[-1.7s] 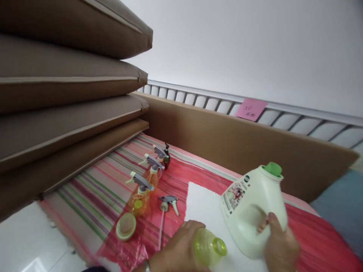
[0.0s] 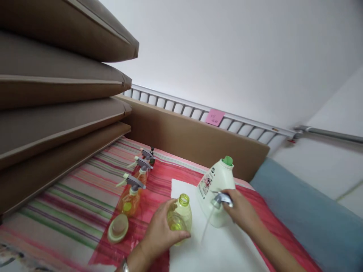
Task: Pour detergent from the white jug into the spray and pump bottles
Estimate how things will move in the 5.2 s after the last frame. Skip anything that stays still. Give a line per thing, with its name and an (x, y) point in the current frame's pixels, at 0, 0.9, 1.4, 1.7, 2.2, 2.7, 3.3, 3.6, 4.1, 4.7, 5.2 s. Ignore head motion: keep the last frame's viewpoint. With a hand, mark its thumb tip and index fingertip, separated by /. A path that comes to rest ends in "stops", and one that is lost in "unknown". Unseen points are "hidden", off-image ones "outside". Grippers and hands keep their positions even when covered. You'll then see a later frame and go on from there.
clear yellow bottle: (180, 215) (193, 228) (190, 233) (193, 235) (191, 234) stops
gray trigger spray head with tube: (222, 199) (245, 191) (209, 219) (209, 219) (211, 221) (209, 223) (201, 219) (202, 215) (202, 214) (203, 215) (204, 216)
left hand: (185, 235)/(177, 201) (199, 251)/(189, 213) (199, 261)/(187, 219) (200, 264)/(188, 220) (199, 262)/(187, 219) stops
right hand: (234, 201)/(229, 195) (246, 196)/(244, 184) (210, 221)/(207, 212) (211, 225)/(201, 209) (215, 205)/(209, 197) (204, 226)/(195, 209) (201, 225)/(195, 210) (200, 225)/(194, 208) (197, 227)/(195, 211) (197, 223)/(195, 214) (196, 222)/(195, 210)

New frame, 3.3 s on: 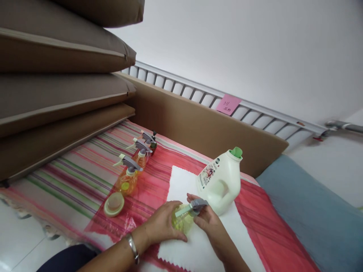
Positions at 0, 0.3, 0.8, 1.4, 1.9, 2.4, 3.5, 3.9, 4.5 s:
gray trigger spray head with tube: (196, 206) (197, 203) (197, 201) (198, 203) (199, 204) (197, 202) (190, 207) (192, 206) (188, 211)
right hand: (194, 213)/(191, 197) (194, 212)/(190, 195) (191, 213)/(190, 198) (191, 210)/(190, 201) (190, 209)/(191, 197) (189, 208)/(189, 199) (198, 211)/(174, 188) (193, 212)/(176, 185) (198, 212)/(169, 192)

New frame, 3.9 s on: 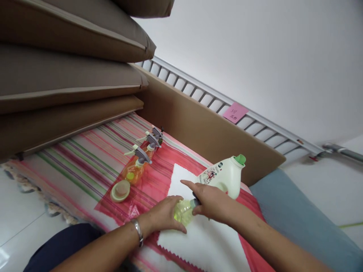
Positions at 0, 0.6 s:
right hand: (197, 207)/(182, 181) (202, 208)/(175, 187)

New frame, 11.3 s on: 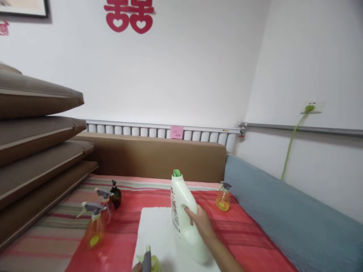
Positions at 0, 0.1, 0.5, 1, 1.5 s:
white detergent jug: (188, 219) (193, 227) outside outside outside
right hand: (186, 207)/(189, 210) (194, 213)/(197, 217) (221, 264)/outside outside outside

